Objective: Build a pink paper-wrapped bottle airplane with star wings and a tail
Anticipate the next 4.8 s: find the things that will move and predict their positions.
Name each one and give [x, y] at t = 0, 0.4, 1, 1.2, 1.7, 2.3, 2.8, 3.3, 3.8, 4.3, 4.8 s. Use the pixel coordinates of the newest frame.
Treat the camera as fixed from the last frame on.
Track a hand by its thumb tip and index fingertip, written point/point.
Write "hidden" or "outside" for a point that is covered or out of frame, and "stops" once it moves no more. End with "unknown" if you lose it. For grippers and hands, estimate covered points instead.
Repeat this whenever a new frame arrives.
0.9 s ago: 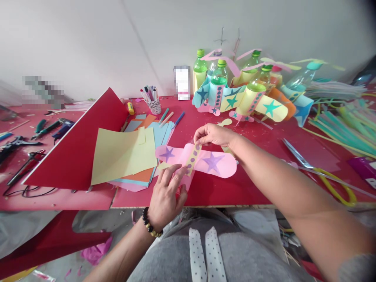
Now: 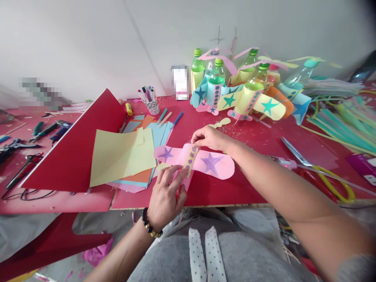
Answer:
left hand: [181, 186]/[190, 169] [181, 186]/[190, 169] [182, 186]/[191, 170] [182, 186]/[191, 170] [182, 185]/[190, 170] [181, 185]/[190, 170] [180, 185]/[190, 169] [185, 185]/[191, 167] [185, 186]/[190, 169] [184, 191]/[189, 180] [182, 189]/[186, 179]
right hand: [193, 146]/[193, 146] [193, 145]/[193, 145] [194, 145]/[193, 145] [194, 145]/[193, 145] [194, 150]/[193, 143] [190, 144]/[194, 140] [191, 152]/[195, 141] [190, 151]/[194, 137] [187, 152]/[192, 135] [195, 141]/[198, 133] [190, 146]/[197, 135]

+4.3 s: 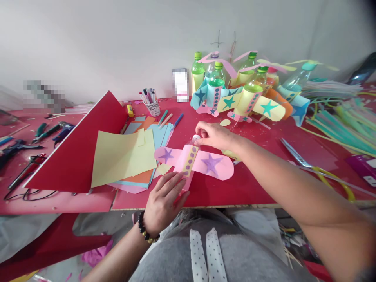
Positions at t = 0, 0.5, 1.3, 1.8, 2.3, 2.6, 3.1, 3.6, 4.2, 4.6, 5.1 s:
yellow paper tail piece with purple stars: [236, 161] [236, 161] [236, 161] [236, 161] [236, 161] [236, 161] [236, 161] [226, 149] [250, 159] [249, 198] [250, 227]
left hand: [184, 191]/[189, 181] [182, 189]/[186, 179] [184, 190]/[188, 180] [185, 191]/[189, 181] [188, 197]/[191, 186] [185, 199]/[189, 190] [174, 196]/[181, 188] [169, 198]/[174, 186] [186, 202]/[192, 188] [245, 211]/[244, 194] [246, 224]/[240, 219]
right hand: [195, 143]/[199, 135] [190, 147]/[197, 137] [187, 158]/[191, 137] [187, 158]/[189, 138] [205, 139]/[212, 130] [241, 149]/[242, 152] [253, 179]/[252, 175] [241, 157]/[234, 151] [263, 166]/[261, 161] [261, 209]/[258, 200] [254, 227]/[246, 223]

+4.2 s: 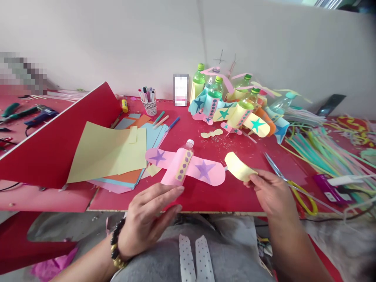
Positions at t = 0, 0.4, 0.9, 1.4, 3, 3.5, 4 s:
yellow paper tail piece with purple stars: [239, 168] [237, 207] [236, 239] [229, 234] [227, 197] stops
pink hot glue gun: [266, 180] [266, 180] [266, 180] [266, 180] hidden [268, 190] [256, 193]
left hand: [176, 205]/[185, 190] [231, 217]/[231, 200] [231, 229]/[225, 225] [226, 222]/[223, 221] [223, 216]/[230, 204] stops
right hand: [249, 175]/[248, 171] [244, 216]/[243, 207] [237, 233]/[230, 229] [233, 229]/[229, 225] unknown

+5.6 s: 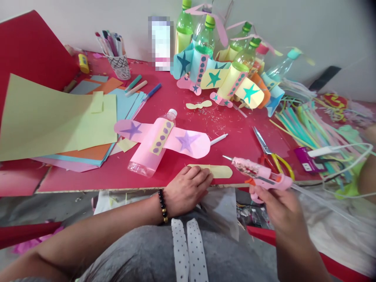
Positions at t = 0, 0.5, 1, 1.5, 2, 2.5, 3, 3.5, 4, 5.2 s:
pink hot glue gun: hidden [252, 174] [246, 169] [244, 167] [243, 168] [245, 175] [244, 173] [243, 167] [251, 172] [230, 167]
left hand: [209, 191]/[214, 176] [209, 191]/[214, 177] [208, 192]/[213, 177] [209, 191]/[214, 177] [208, 192]/[214, 177] [208, 192]/[214, 177] [209, 192]/[214, 177] [208, 192]/[214, 177] [208, 194]/[214, 177] [203, 193]/[207, 179]

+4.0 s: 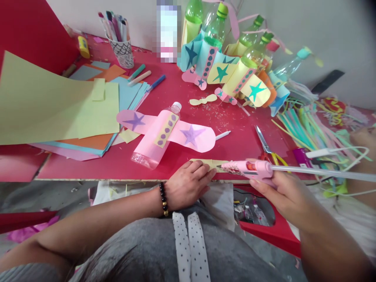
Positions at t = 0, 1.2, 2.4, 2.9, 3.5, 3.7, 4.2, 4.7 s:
pink hot glue gun: [254, 168] [233, 162] [234, 169] [236, 163] [244, 165] [260, 160] [252, 149] [247, 149]
left hand: [209, 188]/[216, 172] [204, 187]/[209, 174] [205, 186]/[207, 176] [205, 186]/[207, 175] [204, 185]/[207, 175] [204, 185]/[207, 176] [196, 173]/[200, 166] [196, 170]/[198, 169]
right hand: [251, 179]/[245, 165] [234, 170]/[232, 169] [236, 177]/[231, 173] [237, 171]/[235, 170] [244, 174]/[242, 171] [256, 170]/[253, 166] [248, 158]/[251, 159] [245, 156]/[246, 158]

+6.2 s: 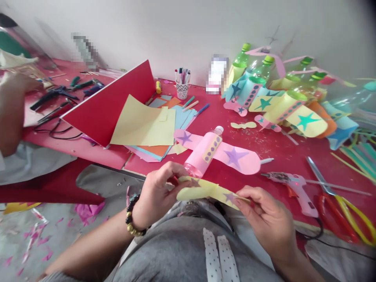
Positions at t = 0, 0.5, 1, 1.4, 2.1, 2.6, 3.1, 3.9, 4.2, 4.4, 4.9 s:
yellow paper strip with purple dots: [212, 149] [212, 149] [212, 148] [216, 150] [220, 152] stops
yellow paper tail piece with purple stars: [211, 190] [193, 167] [191, 159] [198, 163] [201, 163] stops
left hand: [191, 182]/[186, 180] [174, 156]/[179, 157] [176, 148]/[180, 150] [181, 155]/[184, 154] [188, 158]/[190, 155] [189, 156]/[192, 153] [188, 157]/[190, 154] stops
right hand: [236, 201]/[237, 198] [214, 177]/[217, 170] [214, 171]/[210, 166] [220, 173]/[215, 168] [220, 172]/[214, 167] [219, 170]/[214, 167] [219, 171]/[213, 167] [219, 170]/[211, 166] [218, 172]/[208, 160] [219, 172]/[209, 156] [220, 176]/[205, 158]

